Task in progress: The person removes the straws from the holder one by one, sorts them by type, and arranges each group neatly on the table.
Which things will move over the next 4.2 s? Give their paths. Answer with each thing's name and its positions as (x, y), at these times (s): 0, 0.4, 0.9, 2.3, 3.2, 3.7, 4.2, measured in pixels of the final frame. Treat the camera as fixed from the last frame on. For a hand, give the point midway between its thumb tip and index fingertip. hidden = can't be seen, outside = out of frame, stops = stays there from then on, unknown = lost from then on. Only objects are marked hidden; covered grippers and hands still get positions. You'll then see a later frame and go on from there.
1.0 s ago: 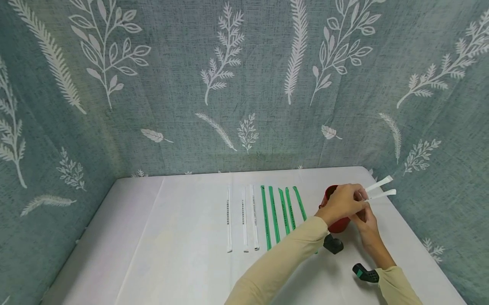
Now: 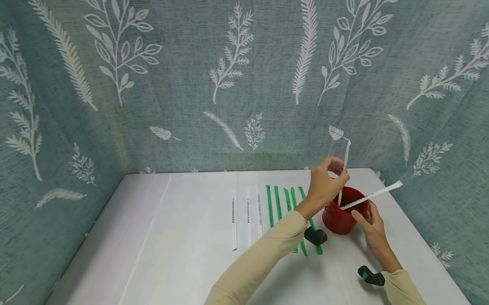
white paper-wrapped straw: (344, 173) (325, 159) (308, 163) (261, 191) (237, 200) (224, 203) (219, 208)
left hand: (337, 168) (316, 150) (298, 154) (253, 171) (229, 179) (217, 183) (213, 188)

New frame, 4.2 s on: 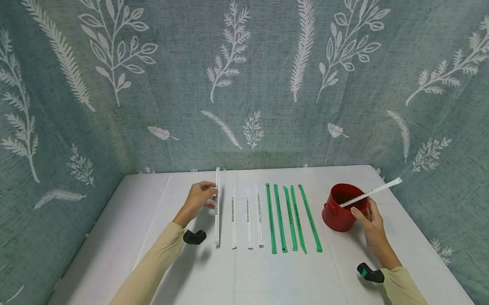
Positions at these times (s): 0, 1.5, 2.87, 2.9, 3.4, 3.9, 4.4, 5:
left hand: (212, 187) (210, 194) (272, 176) (273, 176) (291, 174) (314, 172) (333, 174) (354, 184)

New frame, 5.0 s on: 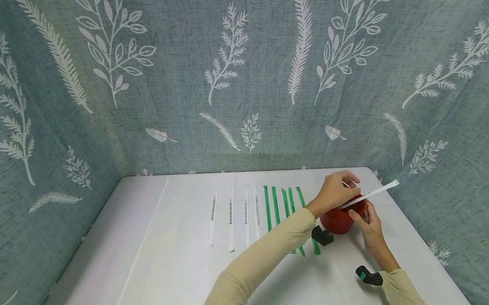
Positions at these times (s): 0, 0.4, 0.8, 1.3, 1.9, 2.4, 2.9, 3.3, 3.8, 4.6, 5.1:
white paper-wrapped straw: (368, 195) (368, 195) (370, 198) (372, 202) (368, 194) (371, 200) (360, 182) (347, 168) (329, 169) (272, 189) (247, 199)
left hand: (352, 186) (359, 195) (361, 199) (362, 205) (357, 200) (361, 201) (355, 182) (341, 163) (324, 163) (268, 179) (242, 187)

